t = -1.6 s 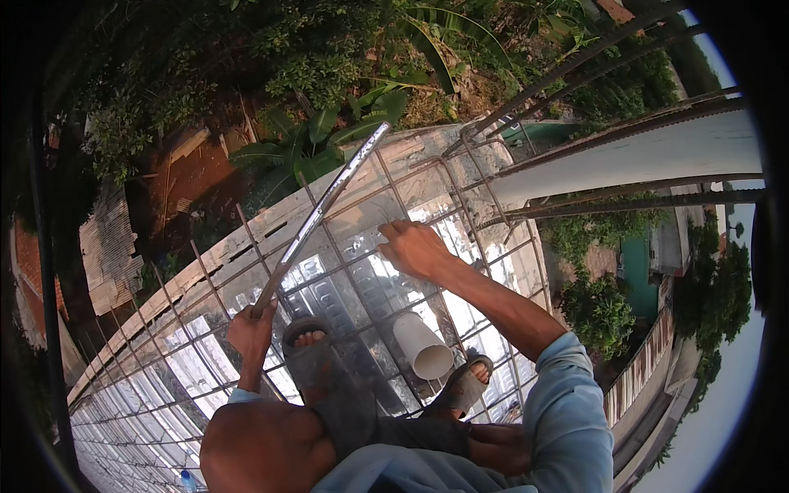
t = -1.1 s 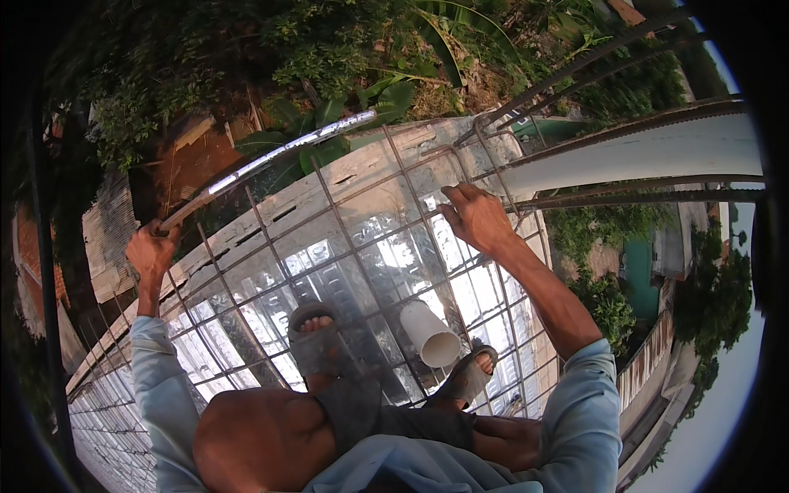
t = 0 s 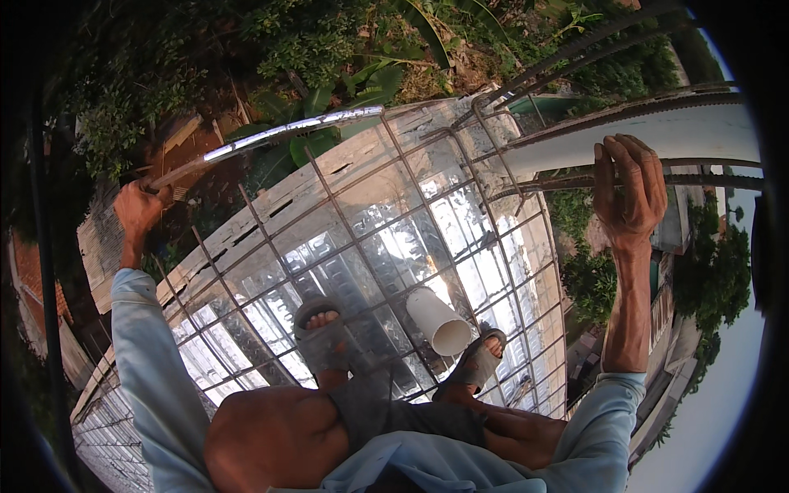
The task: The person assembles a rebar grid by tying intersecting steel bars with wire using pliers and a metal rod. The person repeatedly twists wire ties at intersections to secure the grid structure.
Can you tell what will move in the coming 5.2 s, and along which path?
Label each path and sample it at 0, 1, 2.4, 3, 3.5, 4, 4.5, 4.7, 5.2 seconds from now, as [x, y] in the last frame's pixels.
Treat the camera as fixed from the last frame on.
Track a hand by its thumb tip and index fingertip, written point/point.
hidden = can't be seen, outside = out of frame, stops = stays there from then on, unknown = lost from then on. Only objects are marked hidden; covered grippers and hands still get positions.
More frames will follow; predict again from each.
shiny metal pipe with rusty end: [256, 141] [249, 147] [273, 308] [335, 361] stops
steel pincer pliers: hidden hidden [579, 383] [562, 382] [524, 339] [492, 259] [473, 248] [465, 259] [494, 239]
thin tie wire: hidden hidden hidden hidden [495, 248] [487, 266] [483, 242] [494, 252] [489, 252]
left hand: [163, 188]/[150, 183] [160, 225]/[141, 226] [242, 388]/[233, 386] [281, 270]/[272, 257] [486, 295]/[476, 283] [497, 253]/[494, 259] [491, 238]/[485, 241] [482, 246]/[476, 244] [507, 214]/[502, 218]

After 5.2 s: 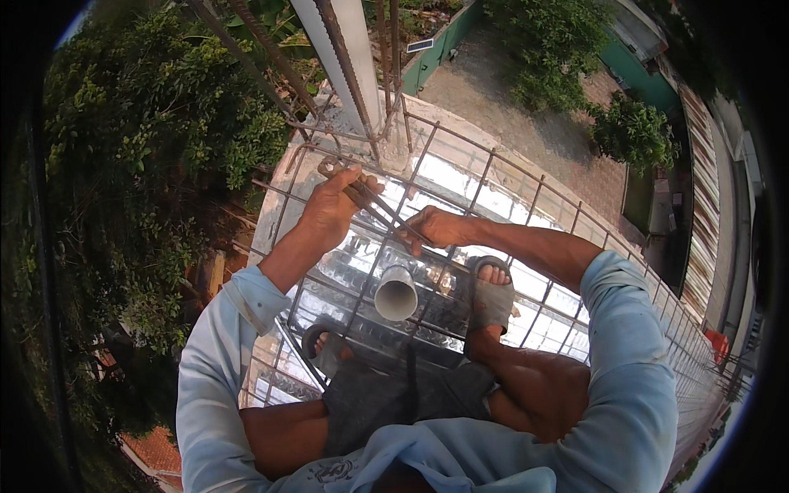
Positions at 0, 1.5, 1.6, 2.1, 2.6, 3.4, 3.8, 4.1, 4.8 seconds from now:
steel pincer pliers: [364, 197] [330, 186] [322, 190] [322, 191] [326, 194] [307, 179] [272, 157] [204, 144] [313, 218]
thin tie wire: [387, 206] [373, 200] [371, 205] [353, 175] [352, 188] [348, 172] [324, 153] [312, 136] [358, 171]
left hand: [353, 172]/[357, 177] [322, 154]/[331, 152] [319, 158]/[327, 154] [332, 162]/[331, 161] [344, 178]/[347, 180] [311, 150]/[319, 151] [248, 126]/[263, 121] [224, 112]/[228, 111] [347, 177]/[346, 191]
right hand: [404, 239]/[393, 238] [397, 222]/[398, 240] [392, 232]/[397, 256] [370, 181]/[384, 163] [361, 202]/[363, 196] [377, 197]/[373, 205] [371, 180]/[378, 193] [396, 159]/[406, 166] [360, 159]/[361, 159]

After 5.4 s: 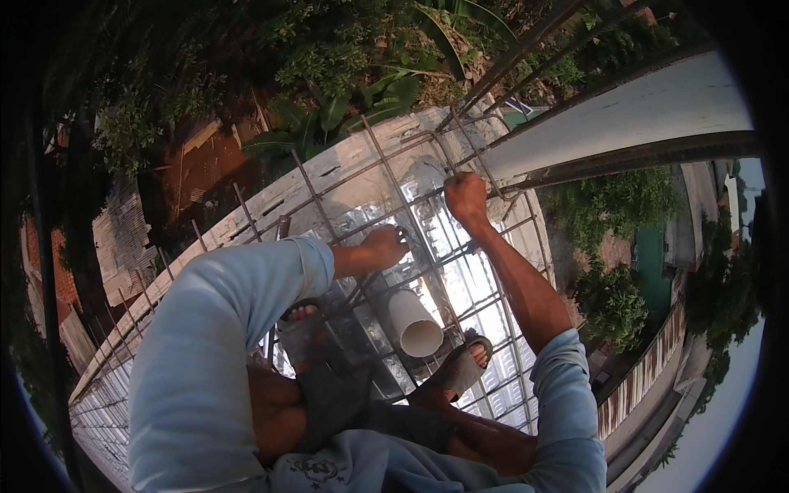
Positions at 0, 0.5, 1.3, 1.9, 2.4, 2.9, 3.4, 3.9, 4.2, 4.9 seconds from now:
steel pincer pliers: [380, 264] [380, 255] [380, 255] [380, 255] [380, 255] [380, 255] [380, 255] [405, 253] [420, 265] [456, 128]
thin tie wire: [440, 173] [420, 164] [412, 152] [416, 148] [414, 139] [419, 137] [418, 142] [423, 136] stops
left hand: [409, 246]/[394, 242] [403, 197]/[397, 199] [405, 132]/[401, 133] [414, 138]/[411, 135] [407, 143]/[413, 138] [408, 141]/[413, 137] [404, 142]/[416, 137] [406, 140]/[417, 135] [404, 140]/[414, 135] [410, 138]/[414, 129]
right hand: [451, 181]/[450, 185] [428, 165]/[425, 169] [416, 161]/[414, 164] [420, 161]/[422, 164] [428, 141]/[431, 144] [432, 134]/[437, 137] [399, 203]/[405, 200] [391, 256]/[403, 247] [412, 265]/[411, 265] [456, 133]/[448, 118]

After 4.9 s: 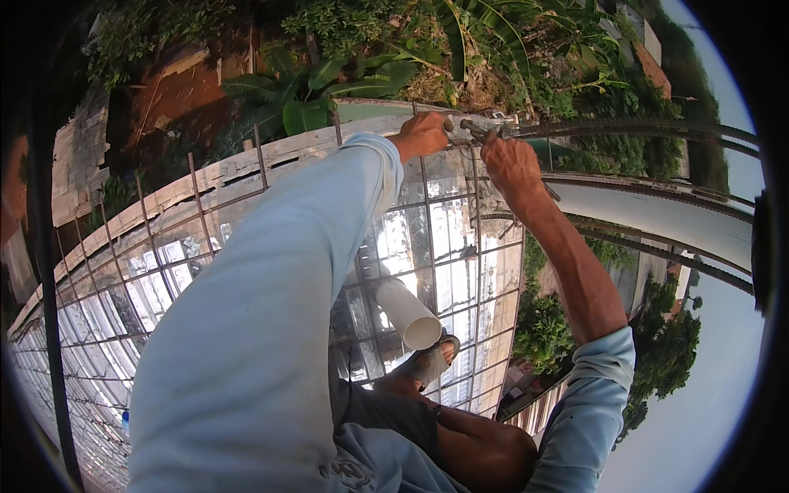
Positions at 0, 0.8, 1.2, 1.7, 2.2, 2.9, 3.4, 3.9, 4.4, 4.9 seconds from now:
shiny metal pipe with rusty end: hidden hidden hidden hidden hidden hidden [269, 261] [224, 248] outside [570, 46]
steel pincer pliers: [499, 150] [484, 161] [480, 158] [476, 167] [481, 163] [430, 175] [456, 183] [436, 180] stops
left hand: [443, 138]/[447, 129] [443, 143]/[447, 136] [440, 138]/[447, 131] [441, 139]/[445, 133] [443, 124]/[440, 129] [449, 122]/[450, 120] [262, 227]/[246, 217] [239, 256]/[227, 268] unknown
right hand: [498, 154]/[494, 137] [489, 170]/[495, 155] [493, 175]/[493, 161] [482, 182]/[482, 178] [481, 160]/[491, 175] [413, 186]/[411, 197] [438, 210]/[443, 207] [424, 206]/[433, 204] stops

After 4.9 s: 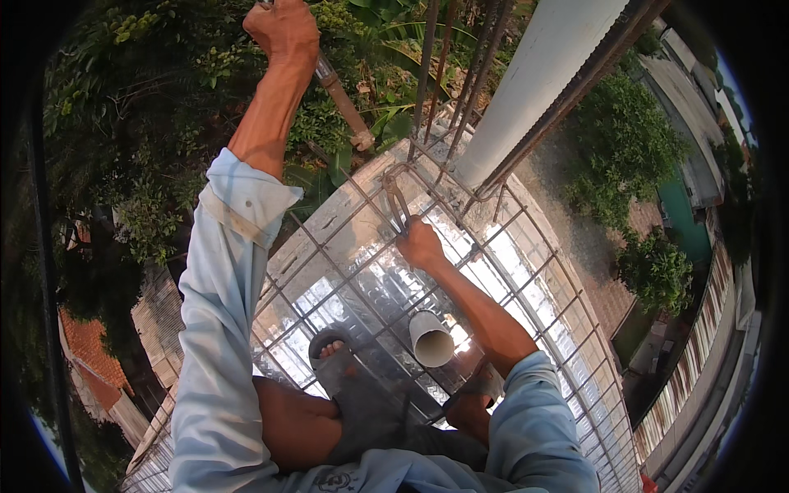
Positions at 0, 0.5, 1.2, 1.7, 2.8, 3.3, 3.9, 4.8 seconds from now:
shiny metal pipe with rusty end: [316, 58] [362, 72] [378, 87] [381, 94] [271, 170] [282, 231] [264, 195] [258, 206]
steel pincer pliers: [399, 211] [399, 212] [400, 210] [401, 211] [406, 207] [416, 193] [414, 202] [420, 198]
left hand: outside [374, 3]/[367, 23] [400, 10]/[384, 33] [402, 17]/[391, 38] [237, 153]/[240, 196] [239, 255]/[248, 279] [263, 176]/[257, 209] [283, 174]/[276, 208]
right hand: [402, 240]/[413, 232] [400, 242]/[413, 232] [402, 242]/[412, 231] [402, 242]/[413, 231] [416, 232]/[421, 224] [427, 214]/[431, 217] [422, 227]/[425, 225] [447, 217]/[446, 206]

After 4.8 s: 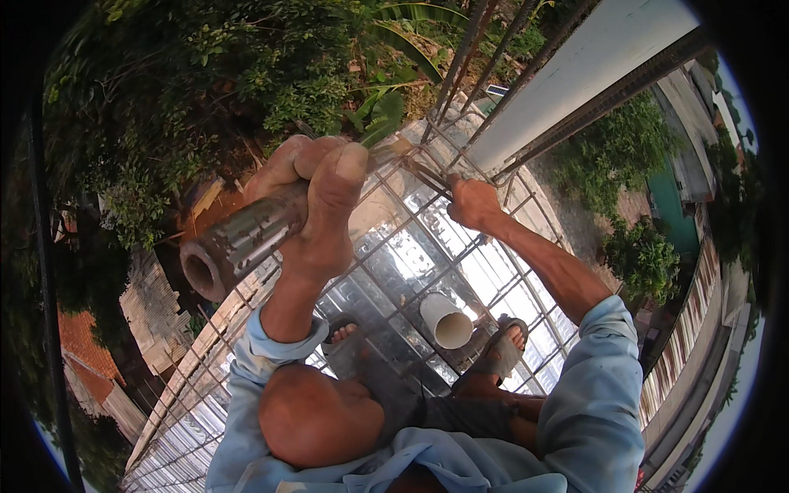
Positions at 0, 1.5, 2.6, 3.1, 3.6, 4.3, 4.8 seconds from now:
shiny metal pipe with rusty end: [327, 187] [333, 185] [342, 187] [338, 188] [346, 182] [332, 185] [335, 187]
steel pincer pliers: [434, 180] [426, 175] [432, 169] [432, 196] [431, 193] [432, 173] [431, 192]
left hand: [349, 152]/[333, 189] [329, 160]/[310, 190] [319, 197]/[313, 225] [325, 208]/[315, 229] [321, 206]/[312, 225] [319, 207]/[313, 220] [321, 221]/[311, 225]
right hand: [461, 200]/[459, 188] [449, 200]/[449, 183] [455, 187]/[455, 174] [444, 204]/[439, 216] [457, 190]/[441, 191] [459, 196]/[458, 182] [452, 190]/[444, 202]

